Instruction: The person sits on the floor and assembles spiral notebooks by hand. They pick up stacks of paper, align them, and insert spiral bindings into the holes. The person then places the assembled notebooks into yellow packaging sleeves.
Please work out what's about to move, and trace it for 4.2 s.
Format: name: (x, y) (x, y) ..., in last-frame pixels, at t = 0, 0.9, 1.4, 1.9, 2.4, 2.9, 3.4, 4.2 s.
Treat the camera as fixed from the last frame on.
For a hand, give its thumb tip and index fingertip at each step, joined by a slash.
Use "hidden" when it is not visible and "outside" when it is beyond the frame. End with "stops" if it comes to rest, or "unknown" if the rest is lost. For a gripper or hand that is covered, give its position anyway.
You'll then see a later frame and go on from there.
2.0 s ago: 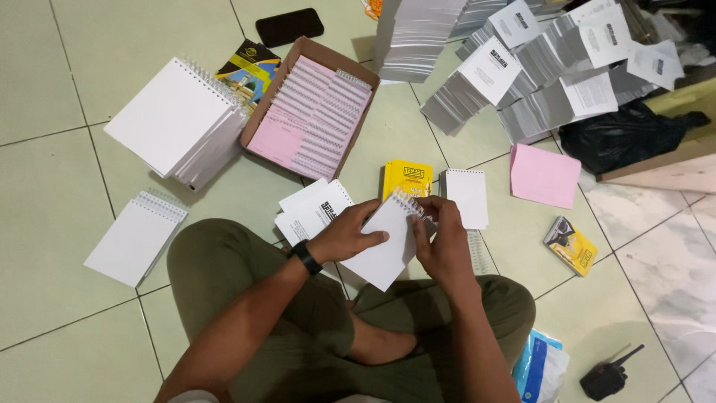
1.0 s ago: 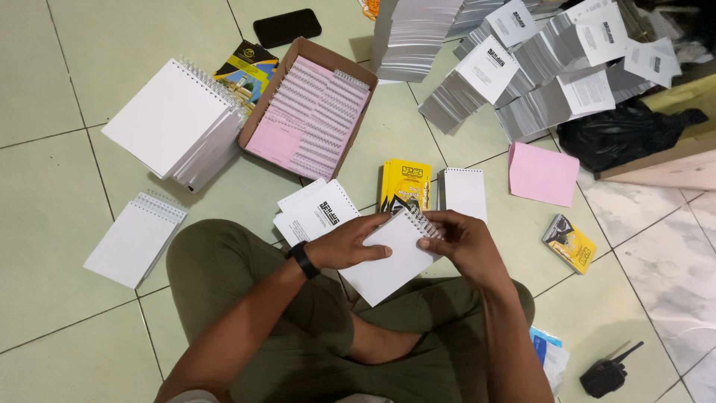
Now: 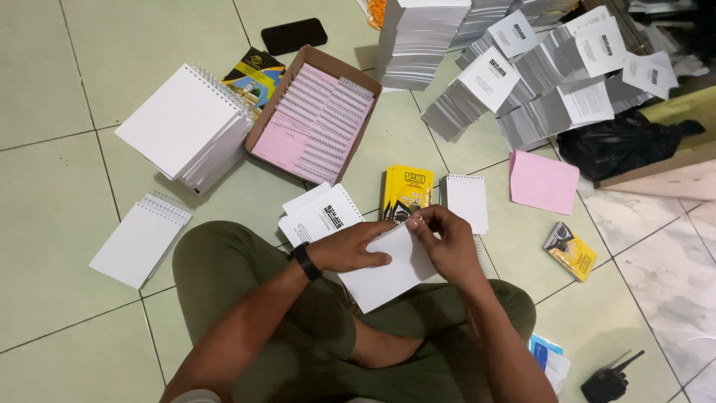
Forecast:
white spiral notebook: (389, 266) (382, 259) (381, 258) (378, 255) (377, 255) (377, 254) (374, 251) (371, 249)
left hand: (389, 258)/(409, 231) (384, 248)/(403, 224) (387, 246)/(406, 222) (382, 244)/(400, 224) (379, 244)/(399, 223) (380, 244)/(398, 223) (372, 239)/(390, 217) (371, 233)/(383, 224)
right hand: (411, 222)/(412, 220) (405, 216)/(409, 220) (404, 214)/(412, 217) (410, 218)/(413, 225) (416, 227)/(418, 232) (416, 224)/(423, 226) (419, 224)/(419, 238) (420, 227)/(422, 234)

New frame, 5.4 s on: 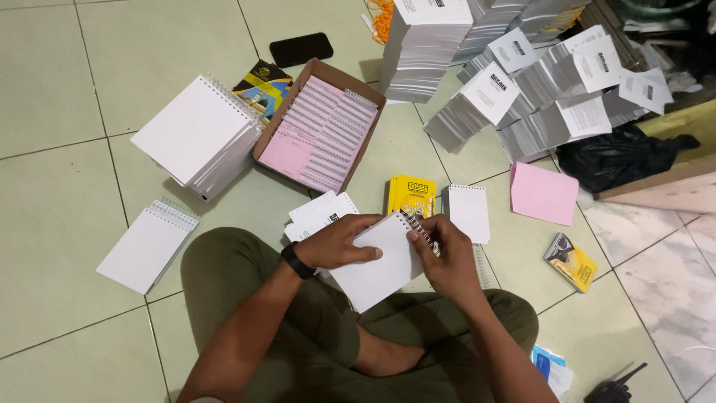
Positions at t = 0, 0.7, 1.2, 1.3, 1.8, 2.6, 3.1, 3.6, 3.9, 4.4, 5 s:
left hand: (383, 252)/(401, 236) (385, 257)/(405, 237) (385, 258)/(405, 238) (383, 256)/(401, 241) (381, 254)/(401, 236) (380, 253)/(401, 231) (383, 257)/(405, 232) (381, 262)/(404, 234) (379, 258)/(404, 235) (375, 254)/(394, 230) (383, 267)/(395, 246)
right hand: (412, 233)/(416, 229) (404, 232)/(412, 227) (404, 232)/(409, 219) (407, 232)/(414, 225) (406, 243)/(420, 234) (422, 252)/(416, 234) (411, 250)/(414, 236) (412, 239)/(408, 227) (415, 235)/(407, 229) (411, 246)/(409, 237) (397, 241)/(402, 233)

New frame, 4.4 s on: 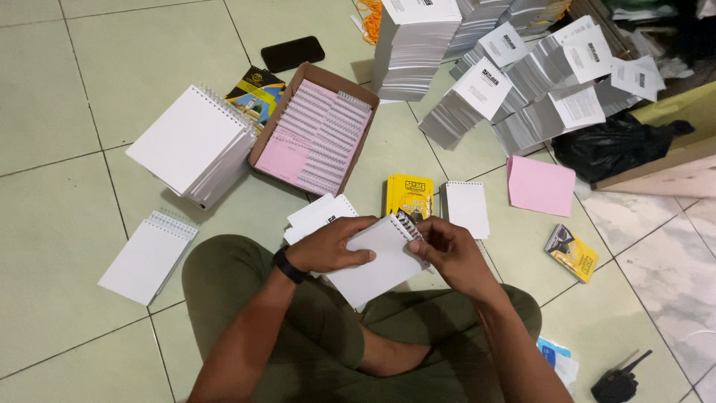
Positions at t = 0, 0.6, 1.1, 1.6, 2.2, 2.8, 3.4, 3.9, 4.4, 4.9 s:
white spiral notebook: (377, 261) (378, 273) (302, 279) (127, 266) (148, 258) (145, 248) (164, 251) stops
stack of yellow covers: (409, 199) (409, 199) (409, 199) (409, 199) (409, 199) (409, 199) (409, 199) (412, 195) (416, 200) (424, 209)
left hand: (374, 254)/(393, 230) (383, 267)/(394, 246) (265, 293)/(249, 269) (110, 281)/(86, 283) (137, 269)/(99, 283) (142, 265)/(91, 260) (406, 248)/(399, 220) (405, 214)/(390, 195) (405, 222)/(388, 195) (408, 226)/(403, 195)
right hand: (409, 245)/(408, 236) (396, 241)/(400, 233) (339, 249)/(339, 238) (157, 241)/(156, 221) (168, 245)/(180, 230) (198, 267)/(199, 240) (442, 227)/(444, 218) (418, 215)/(427, 209) (416, 232)/(426, 211) (418, 239)/(430, 208)

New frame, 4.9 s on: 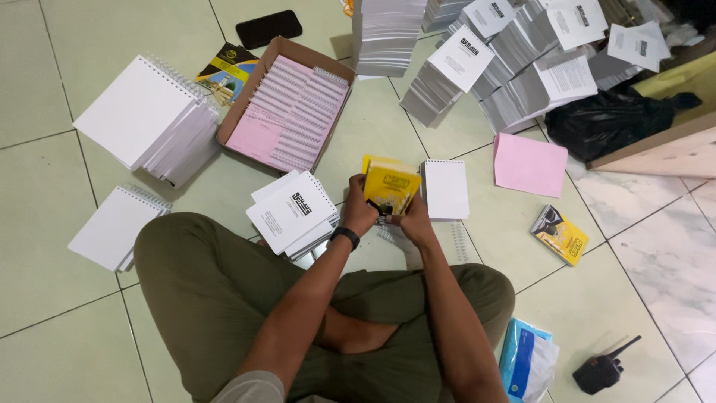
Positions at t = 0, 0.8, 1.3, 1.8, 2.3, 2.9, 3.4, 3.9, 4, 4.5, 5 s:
stack of yellow covers: (390, 189) (419, 175) (387, 181) (385, 186) (386, 184) (392, 179) (390, 183) (390, 181) (391, 181) (388, 181) (457, 167)
left hand: (372, 207)/(367, 175) (396, 189)/(399, 150) (383, 185)/(366, 177) (387, 189)/(370, 178) (387, 192)/(371, 181) (388, 187)/(377, 169) (373, 202)/(371, 172) (371, 201)/(369, 167) (373, 201)/(371, 165) (370, 196)/(374, 178) (433, 186)/(423, 147)
right hand: (383, 221)/(397, 189) (404, 201)/(416, 181) (380, 210)/(392, 187) (376, 215)/(391, 192) (378, 214)/(391, 192) (386, 204)/(395, 182) (388, 204)/(393, 183) (404, 208)/(439, 162) (395, 211)/(412, 166) (394, 196)/(408, 169) (456, 183)/(479, 158)

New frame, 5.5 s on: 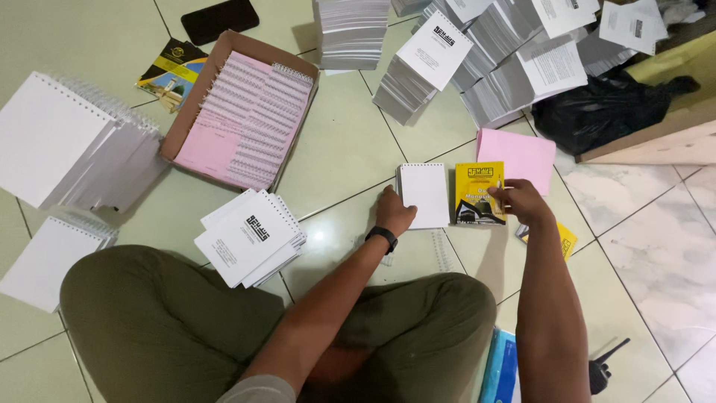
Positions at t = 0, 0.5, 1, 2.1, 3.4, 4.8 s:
stack of yellow covers: (480, 194) (440, 182) (401, 183) stops
stack of white punched back covers: (424, 196) (394, 189) (351, 187) stops
block of printed notebook pages: (246, 237) (246, 237) (246, 237) (258, 234) (240, 235) (297, 220)
left hand: (413, 208)/(389, 188) (389, 200)/(372, 183) (349, 194)/(326, 173) (243, 238)/(228, 189) (226, 247)/(221, 226) (294, 213)/(293, 194)
right hand: (486, 190)/(491, 185) (442, 178)/(446, 175) (406, 180)/(409, 186) (270, 241)/(287, 221) (256, 257)/(263, 221) (401, 215)/(398, 212)

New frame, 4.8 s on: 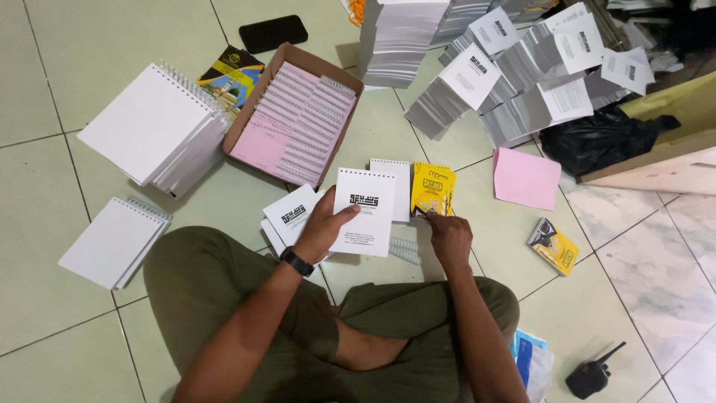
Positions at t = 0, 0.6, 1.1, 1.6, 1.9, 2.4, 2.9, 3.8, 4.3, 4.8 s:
block of printed notebook pages: (362, 212) (335, 212) (319, 196) (331, 208) (355, 219) (399, 239) (369, 258) (339, 211) (316, 197) (315, 196)
single yellow cover: (432, 190) (363, 209) (343, 199) (352, 211) hidden hidden hidden hidden hidden hidden
single white back cover: hidden hidden (394, 188) (415, 182) (356, 219) hidden hidden hidden hidden hidden
left hand: (361, 206)/(358, 190) (338, 182)/(353, 182) (327, 194)/(327, 179) (344, 189)/(337, 168) (356, 211)/(350, 193) (379, 247)/(373, 234) (360, 267)/(354, 253) (342, 226)/(330, 225) (313, 206)/(307, 204) (312, 204)/(307, 202)
right hand: (431, 220)/(428, 218) (368, 251)/(354, 234) (389, 220)/(386, 201) (433, 208)/(435, 193) (345, 270)/(348, 247) (392, 255)/(406, 232) (375, 269)/(376, 261) (415, 253)/(410, 241) (426, 253)/(426, 242) (390, 266)/(403, 240)

